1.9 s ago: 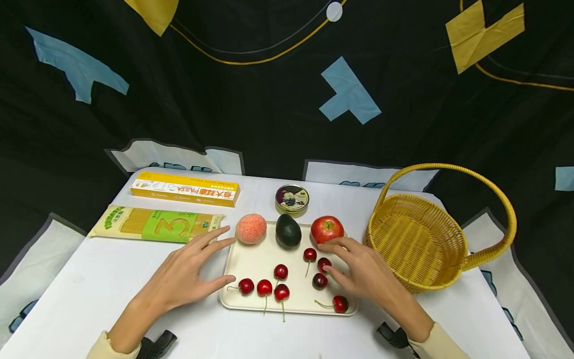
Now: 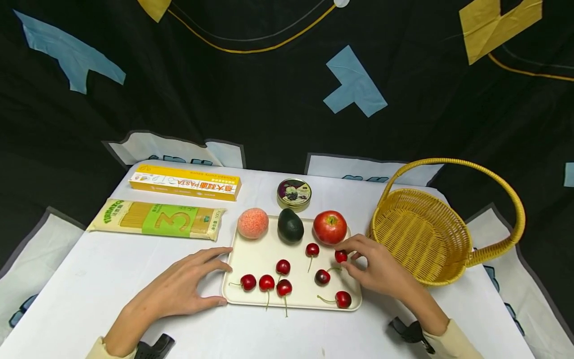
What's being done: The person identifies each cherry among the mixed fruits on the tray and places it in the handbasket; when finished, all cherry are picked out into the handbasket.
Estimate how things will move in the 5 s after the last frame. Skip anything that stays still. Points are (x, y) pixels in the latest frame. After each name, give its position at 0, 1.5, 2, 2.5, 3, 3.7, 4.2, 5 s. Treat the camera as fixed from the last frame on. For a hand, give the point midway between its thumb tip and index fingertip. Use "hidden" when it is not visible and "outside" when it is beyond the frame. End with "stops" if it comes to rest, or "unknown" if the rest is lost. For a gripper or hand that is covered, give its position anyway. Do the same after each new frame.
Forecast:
red cherry: (341, 256) (392, 221) (394, 224) (394, 228) (391, 233) stops
right hand: (330, 258) (385, 221) (386, 225) (385, 227) (381, 232) (385, 227) (372, 236) (325, 270)

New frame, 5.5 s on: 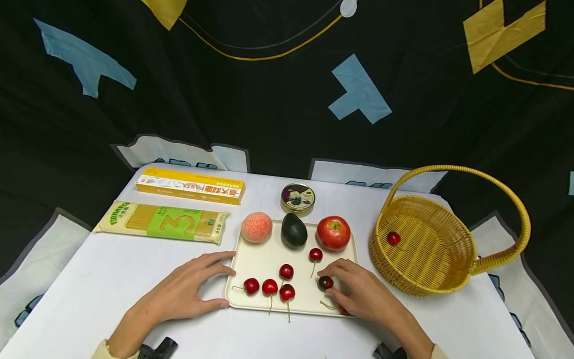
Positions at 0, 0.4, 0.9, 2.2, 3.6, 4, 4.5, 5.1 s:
dark red cherry: (326, 283) (326, 285) (333, 271) (389, 239) (392, 244) stops
right hand: (317, 284) (315, 286) (323, 274) (381, 240) (380, 243) (381, 243) (383, 241) (371, 235)

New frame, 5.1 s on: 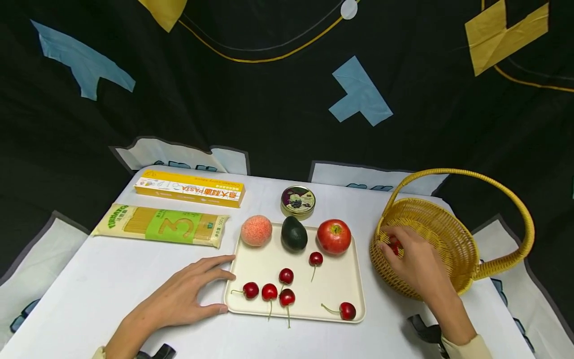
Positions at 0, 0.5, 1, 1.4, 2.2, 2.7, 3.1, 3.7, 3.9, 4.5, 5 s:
red cherry: (316, 259) (316, 259) (316, 259) (316, 259) (316, 266) (332, 260) (359, 245) (385, 240) (390, 243) (391, 248) (392, 249)
right hand: (372, 238) (339, 245) (318, 258) (308, 264) (308, 268) (324, 263) (351, 248) (376, 243) (381, 244) (381, 249) (381, 250)

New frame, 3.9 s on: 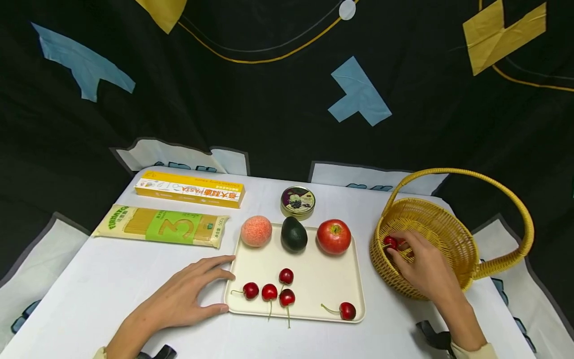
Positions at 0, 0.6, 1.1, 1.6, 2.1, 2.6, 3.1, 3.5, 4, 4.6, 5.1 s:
red cherry with long stem: (347, 311) (347, 311) (347, 311) (347, 311) (347, 311) (347, 311) (347, 311) (347, 311) (347, 311) (349, 305) (364, 281)
right hand: (381, 244) (381, 249) (381, 250) (379, 251) (381, 249) (377, 243) (357, 258) (342, 280) (337, 303) (338, 308) (352, 284)

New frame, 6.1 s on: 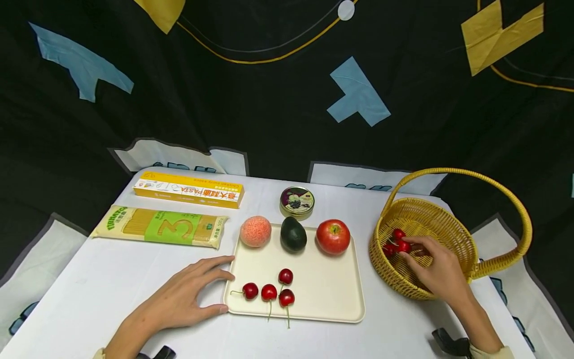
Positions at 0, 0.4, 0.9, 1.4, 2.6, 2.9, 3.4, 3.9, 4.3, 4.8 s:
right hand: (394, 248) (401, 245) (400, 242) (400, 244) (364, 241) (332, 249) (291, 266) (279, 277) (280, 278) (284, 275)

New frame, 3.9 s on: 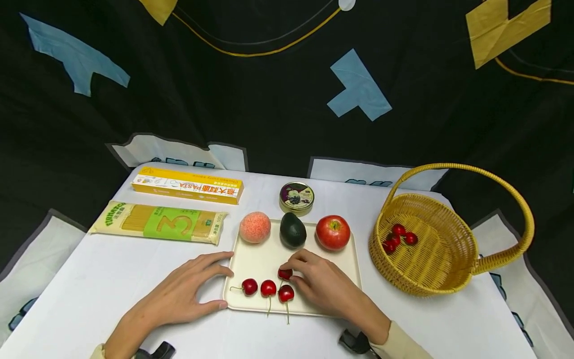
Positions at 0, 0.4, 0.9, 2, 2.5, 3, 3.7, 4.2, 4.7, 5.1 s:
red cherry: (284, 272) (287, 274) (293, 269) (384, 240) (403, 243) stops
right hand: (279, 274) (280, 275) (283, 271) (374, 243) (395, 245) (397, 245) (398, 244) (395, 242) (374, 236) (338, 243)

